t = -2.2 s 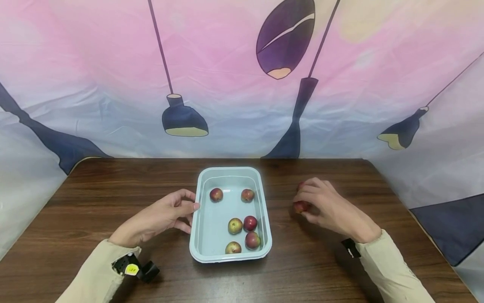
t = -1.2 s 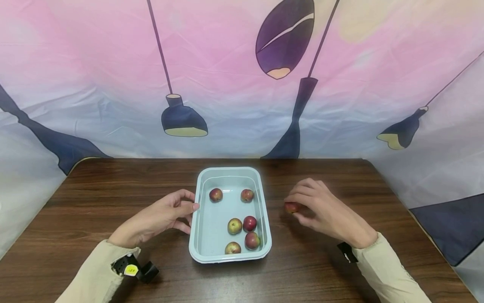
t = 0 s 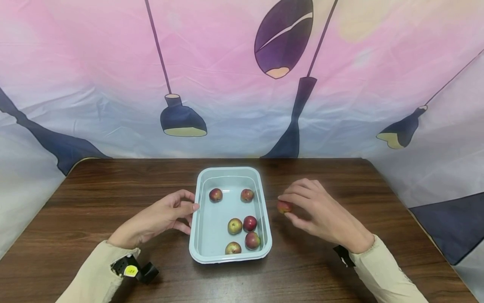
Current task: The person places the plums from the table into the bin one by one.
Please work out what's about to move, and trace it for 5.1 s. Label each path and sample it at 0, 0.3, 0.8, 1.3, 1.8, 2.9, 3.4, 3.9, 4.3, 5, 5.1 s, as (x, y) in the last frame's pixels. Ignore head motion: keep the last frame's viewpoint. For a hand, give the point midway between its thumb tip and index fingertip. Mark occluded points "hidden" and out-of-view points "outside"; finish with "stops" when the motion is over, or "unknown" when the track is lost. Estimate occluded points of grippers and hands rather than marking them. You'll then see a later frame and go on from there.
red-yellow plum: (284, 206) (279, 209) (275, 211) (272, 212) (266, 217) (256, 228) (239, 235) stops
right hand: (277, 209) (272, 212) (268, 213) (264, 215) (259, 221) (249, 233) (249, 233) (258, 219) (266, 208) (275, 198) (276, 198)

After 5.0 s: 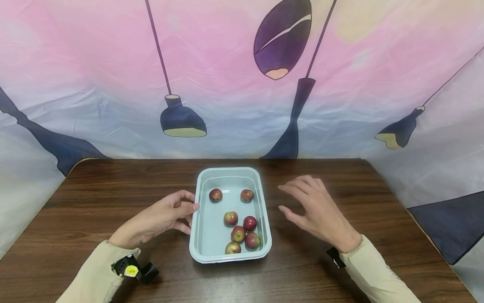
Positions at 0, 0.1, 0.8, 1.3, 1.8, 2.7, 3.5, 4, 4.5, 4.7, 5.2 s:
right hand: (275, 198) (276, 198) (280, 194) (284, 193) (288, 191) (298, 187) (301, 190) (297, 197) (298, 198) (299, 199) (300, 202)

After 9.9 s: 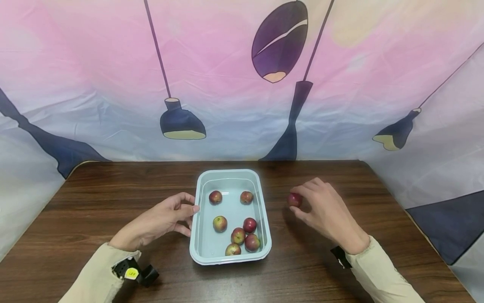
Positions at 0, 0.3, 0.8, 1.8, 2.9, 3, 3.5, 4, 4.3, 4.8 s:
dark red plum: (295, 199) (294, 201) (293, 201) (287, 206) (278, 213) (277, 213) (275, 214) (272, 217) (268, 220) (248, 236)
right hand: (287, 201) (285, 202) (284, 203) (279, 208) (269, 215) (268, 215) (266, 216) (262, 219) (258, 224) (251, 234)

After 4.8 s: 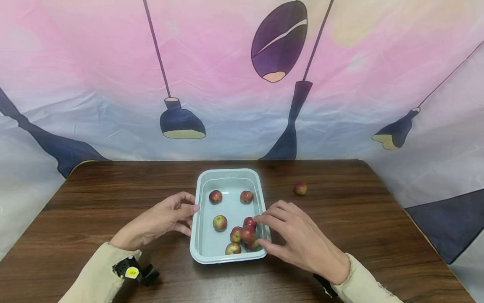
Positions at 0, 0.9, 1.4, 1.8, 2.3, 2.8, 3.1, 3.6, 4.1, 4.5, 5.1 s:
right hand: (251, 233) (268, 209) (273, 205) (276, 202) (279, 200) (282, 198) (286, 197) (291, 195) stops

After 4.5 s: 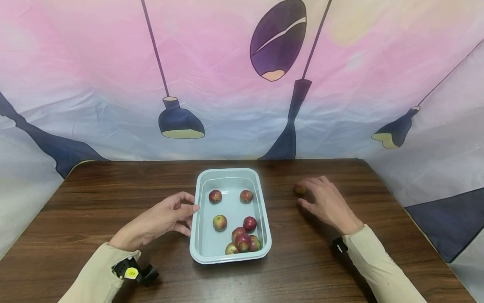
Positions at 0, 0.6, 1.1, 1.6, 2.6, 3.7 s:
red-yellow plum: (300, 189) (300, 195) (299, 198) (298, 196) (292, 197) (286, 200)
right hand: (293, 195) (293, 197) (293, 199) (290, 197) (284, 198) (277, 202)

